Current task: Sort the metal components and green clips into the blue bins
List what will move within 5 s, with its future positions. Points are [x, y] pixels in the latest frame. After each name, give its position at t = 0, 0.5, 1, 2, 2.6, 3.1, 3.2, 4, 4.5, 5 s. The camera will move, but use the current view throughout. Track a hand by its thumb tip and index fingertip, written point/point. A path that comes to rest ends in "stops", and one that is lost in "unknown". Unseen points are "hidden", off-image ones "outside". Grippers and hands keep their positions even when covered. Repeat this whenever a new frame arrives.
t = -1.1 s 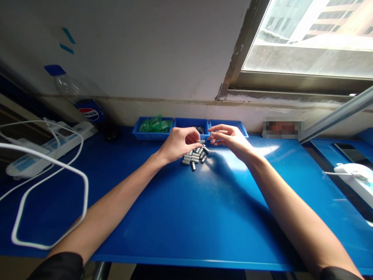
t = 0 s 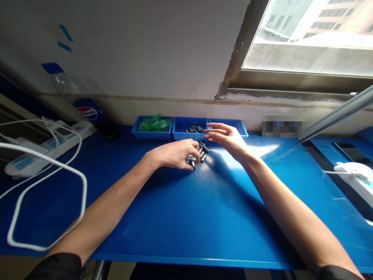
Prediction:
small silver metal cylinder: [192, 163] [195, 155] [200, 135] [201, 138] hidden hidden hidden hidden hidden hidden
small silver metal cylinder: [185, 162] [185, 162] [185, 162] [185, 162] [186, 159] [193, 143] [195, 142] [199, 143] hidden hidden
small silver metal cylinder: [186, 158] [186, 158] [186, 158] [186, 158] [186, 158] [186, 158] [186, 158] [186, 158] [188, 157] [193, 146]
left hand: [195, 168]/[199, 166] [202, 161]/[205, 162] [203, 139]/[199, 135] [199, 146]/[198, 144] [186, 162]/[186, 165] [194, 146]/[197, 143] [197, 145]/[196, 142] [200, 147]/[197, 143] [188, 161]/[189, 161] [194, 151]/[198, 149]
right hand: [208, 133]/[207, 126] [209, 133]/[207, 130] [207, 136]/[206, 134] [205, 139]/[205, 136] [208, 133]/[208, 131] [206, 137]/[205, 137] [206, 138]/[205, 138] [204, 144]/[201, 141] [209, 132]/[208, 128] [208, 134]/[208, 132]

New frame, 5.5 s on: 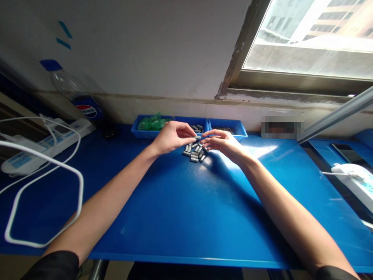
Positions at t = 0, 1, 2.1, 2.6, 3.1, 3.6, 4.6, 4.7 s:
small silver metal cylinder: [186, 154] [188, 153] [199, 143] hidden hidden hidden hidden hidden
small silver metal cylinder: hidden hidden hidden [190, 148] [190, 142] [200, 140] hidden hidden
left hand: [199, 142]/[196, 138] [186, 156]/[188, 156] [198, 146]/[197, 142] [188, 147]/[190, 144] [188, 145]/[194, 140] [203, 143]/[197, 138] [185, 146]/[191, 147] [186, 145]/[193, 145]
right hand: [205, 140]/[203, 137] [209, 133]/[209, 130] [201, 148]/[198, 142] [205, 143]/[204, 128] [207, 141]/[204, 138] [203, 144]/[201, 139] [207, 140]/[205, 133] [207, 140]/[205, 135]

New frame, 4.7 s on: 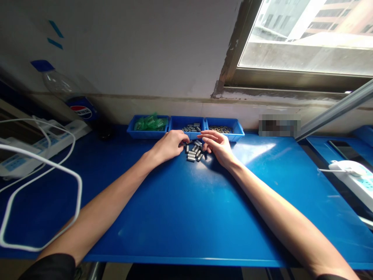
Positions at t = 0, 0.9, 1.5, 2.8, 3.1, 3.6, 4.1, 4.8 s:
small silver metal cylinder: [186, 145] [197, 141] hidden hidden hidden hidden hidden hidden
small silver metal cylinder: hidden hidden [189, 147] [197, 142] [197, 142] hidden hidden hidden
small silver metal cylinder: hidden hidden hidden hidden hidden [189, 146] [196, 141] hidden
left hand: [183, 145]/[189, 144] [201, 144]/[194, 140] [188, 149]/[191, 147] [198, 143]/[195, 141] [195, 143]/[195, 143] [187, 147]/[190, 149] [196, 141]/[192, 139] [194, 142]/[193, 144]
right hand: [203, 139]/[201, 134] [200, 144]/[197, 138] [204, 141]/[201, 130] [200, 143]/[197, 139] [200, 143]/[198, 139] [204, 140]/[201, 130] [204, 139]/[202, 136] [203, 142]/[203, 125]

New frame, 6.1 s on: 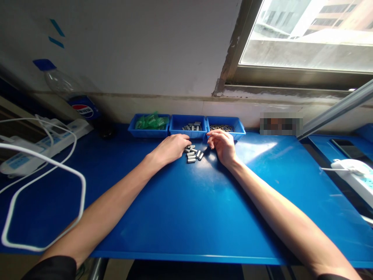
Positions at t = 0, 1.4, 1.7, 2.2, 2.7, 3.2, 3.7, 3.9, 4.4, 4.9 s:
small silver metal cylinder: [189, 147] [197, 143] [199, 132] hidden hidden hidden hidden hidden hidden hidden
small silver metal cylinder: hidden hidden hidden [186, 143] [195, 140] hidden hidden hidden hidden hidden
small silver metal cylinder: hidden hidden hidden hidden hidden [191, 145] [187, 143] [185, 143] [196, 142] [197, 128]
left hand: [183, 146]/[192, 147] [200, 146]/[197, 139] [188, 142]/[193, 141] [182, 144]/[191, 144] [197, 139]/[194, 135] [191, 143]/[196, 143] [183, 145]/[188, 148] [184, 143]/[191, 144] [197, 140]/[194, 135] [188, 152]/[189, 152]
right hand: [213, 135]/[209, 136] [200, 144]/[198, 140] [203, 139]/[201, 131] [204, 140]/[202, 133] [200, 143]/[197, 138] [202, 141]/[203, 123] [204, 141]/[202, 127] [203, 141]/[201, 130] [198, 146]/[196, 140] [203, 140]/[202, 127]

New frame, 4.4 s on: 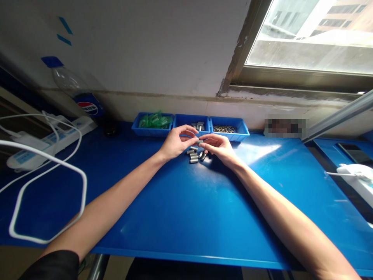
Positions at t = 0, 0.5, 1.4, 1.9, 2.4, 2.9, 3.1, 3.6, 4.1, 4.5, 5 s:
small silver metal cylinder: [199, 142] [201, 128] hidden hidden hidden hidden hidden hidden hidden hidden hidden
small silver metal cylinder: [191, 152] [191, 150] [197, 142] [199, 141] hidden hidden hidden hidden hidden hidden hidden
small silver metal cylinder: [194, 149] [194, 149] [194, 149] [194, 149] [193, 149] [194, 142] [194, 139] [200, 142] hidden hidden hidden
small silver metal cylinder: [194, 155] [194, 155] [194, 155] [194, 155] [194, 155] [194, 155] [194, 155] [194, 155] [192, 151] [192, 148] [192, 144]
small silver metal cylinder: [194, 158] [194, 158] [194, 158] [194, 158] [194, 158] [194, 158] [194, 158] [194, 158] [193, 154] [193, 151] [194, 148]
small silver metal cylinder: [194, 161] [194, 161] [194, 161] [194, 161] [194, 161] [194, 161] [194, 161] [194, 161] [194, 161] [193, 154] [193, 150]
left hand: [200, 140]/[198, 135] [191, 152]/[192, 152] [199, 145]/[196, 139] [202, 143]/[198, 143] [193, 151]/[200, 155] [197, 142]/[202, 138] [199, 136]/[199, 132] [204, 145]/[199, 136] [199, 159]/[201, 154] [194, 154]/[198, 153] [193, 146]/[196, 140]
right hand: [201, 146]/[199, 140] [206, 140]/[206, 127] [205, 142]/[202, 136] [202, 146]/[200, 141] [208, 139]/[206, 127] [208, 140]/[205, 131] [205, 142]/[203, 136] [202, 146]/[200, 141] [207, 140]/[207, 125] [208, 139]/[206, 130] [208, 139]/[206, 132]

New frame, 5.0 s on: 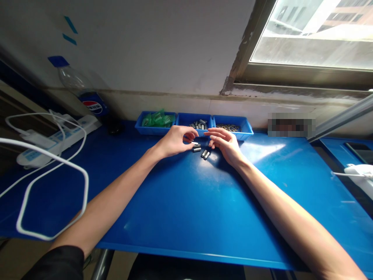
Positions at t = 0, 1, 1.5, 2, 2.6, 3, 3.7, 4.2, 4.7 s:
small silver metal cylinder: [196, 146] hidden hidden [192, 145] [203, 142] hidden hidden hidden hidden
small silver metal cylinder: [197, 149] [197, 149] [197, 149] [197, 149] [197, 149] [196, 146] [198, 142] [202, 139] [206, 126]
left hand: [196, 145]/[199, 139] [208, 163]/[212, 157] [199, 152]/[205, 146] [193, 145]/[198, 142] [209, 143]/[201, 141] [199, 148]/[204, 145] [200, 144]/[203, 140] [205, 142]/[199, 138] [204, 147]/[200, 147]
right hand: [211, 137]/[209, 131] [213, 135]/[211, 124] [216, 135]/[213, 126] [214, 135]/[210, 130] [206, 144]/[205, 139] [210, 136]/[210, 125] [210, 138]/[208, 131] [206, 144]/[203, 136] [210, 139]/[208, 127]

